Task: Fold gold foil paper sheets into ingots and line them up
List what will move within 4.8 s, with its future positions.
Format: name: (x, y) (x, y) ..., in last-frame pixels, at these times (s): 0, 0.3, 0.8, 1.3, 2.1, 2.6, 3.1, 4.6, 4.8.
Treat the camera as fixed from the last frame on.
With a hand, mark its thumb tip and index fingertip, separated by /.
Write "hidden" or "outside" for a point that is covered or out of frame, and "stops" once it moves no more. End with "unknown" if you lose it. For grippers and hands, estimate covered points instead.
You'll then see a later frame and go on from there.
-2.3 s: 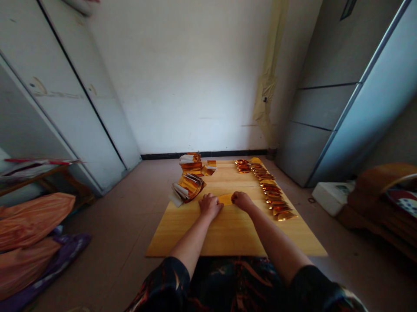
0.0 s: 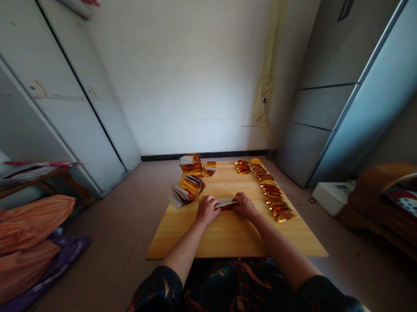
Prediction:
gold foil paper sheet: (226, 204) (226, 204) (226, 208) (227, 209) (230, 211) stops
left hand: (219, 209)/(220, 204) (218, 209)/(220, 207) (213, 212)/(220, 212) (222, 209)/(221, 211) (223, 211)/(227, 213) (225, 212)/(228, 214) (222, 214)/(226, 201) (226, 216)/(225, 213) (229, 220)/(225, 212)
right hand: (234, 207)/(232, 203) (235, 206)/(234, 206) (239, 207)/(234, 209) (237, 205)/(233, 201) (235, 208)/(231, 201) (233, 205)/(228, 200) (233, 207)/(230, 208) (241, 209)/(238, 210) (235, 220)/(231, 215)

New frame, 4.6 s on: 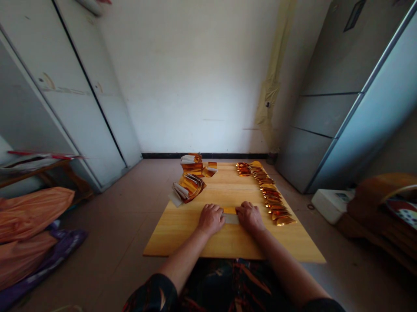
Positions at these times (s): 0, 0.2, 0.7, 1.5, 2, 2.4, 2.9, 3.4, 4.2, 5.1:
right hand: (239, 211)/(236, 212) (234, 222)/(229, 216) (233, 220)/(230, 219) (229, 226)/(226, 221) (231, 218)/(230, 220) (233, 221)/(230, 220) (233, 216)/(231, 217) (233, 215)/(231, 217) (234, 215)/(232, 215) (236, 220)/(231, 222)

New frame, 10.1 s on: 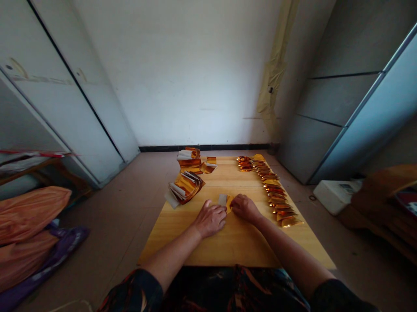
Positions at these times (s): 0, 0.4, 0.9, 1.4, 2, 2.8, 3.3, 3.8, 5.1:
gold foil paper sheet: (226, 203) (224, 193) (223, 188) (222, 182) stops
left hand: (225, 220)/(227, 216) (219, 198)/(219, 201) (219, 189)/(220, 191) (217, 184)/(218, 187) (218, 187)/(220, 188) (220, 186)/(220, 188) (219, 188)/(221, 190) (219, 191)/(222, 190) (219, 191)/(225, 187)
right hand: (234, 207)/(231, 207) (228, 203)/(228, 202) (227, 197)/(224, 194) (225, 191)/(222, 187) (226, 189)/(224, 190) (227, 186)/(226, 188) (229, 184)/(229, 187) (228, 185)/(229, 186) (228, 182)/(229, 183)

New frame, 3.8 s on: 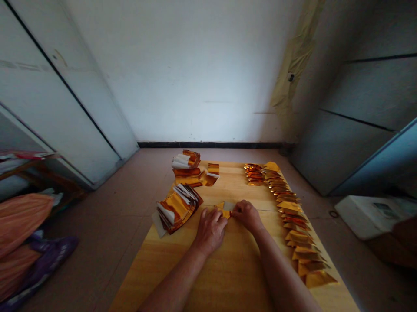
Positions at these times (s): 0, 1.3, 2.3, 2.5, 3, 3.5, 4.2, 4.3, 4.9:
left hand: (222, 224)/(227, 223) (223, 223)/(231, 218) (220, 214)/(223, 211) (220, 214)/(223, 211) (220, 217)/(222, 214) (219, 217)/(223, 212) (220, 218)/(222, 215) stops
right hand: (235, 212)/(236, 214) (234, 208)/(236, 209) (231, 224)/(228, 218) (230, 222)/(227, 216) (230, 220)/(228, 218) (230, 217)/(222, 215) (227, 213)/(228, 214) (226, 213)/(228, 213) (232, 212)/(230, 212)

